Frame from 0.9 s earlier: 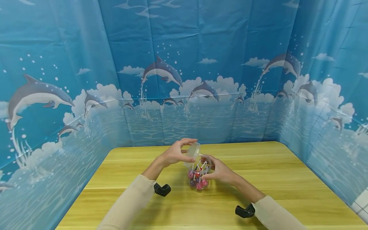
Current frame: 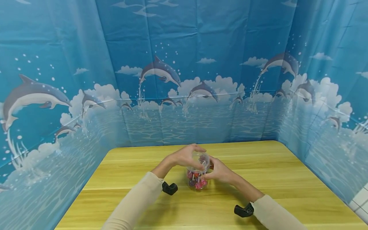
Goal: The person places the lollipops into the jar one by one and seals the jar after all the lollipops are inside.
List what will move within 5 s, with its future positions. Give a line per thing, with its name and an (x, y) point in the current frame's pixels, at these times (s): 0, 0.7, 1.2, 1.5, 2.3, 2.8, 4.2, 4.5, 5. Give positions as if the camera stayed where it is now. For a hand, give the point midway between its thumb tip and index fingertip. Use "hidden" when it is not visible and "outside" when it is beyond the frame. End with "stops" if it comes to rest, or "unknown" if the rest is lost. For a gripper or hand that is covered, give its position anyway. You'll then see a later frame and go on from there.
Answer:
left hand: (212, 159) (212, 161) (212, 161) (212, 161) (210, 160) (203, 159) stops

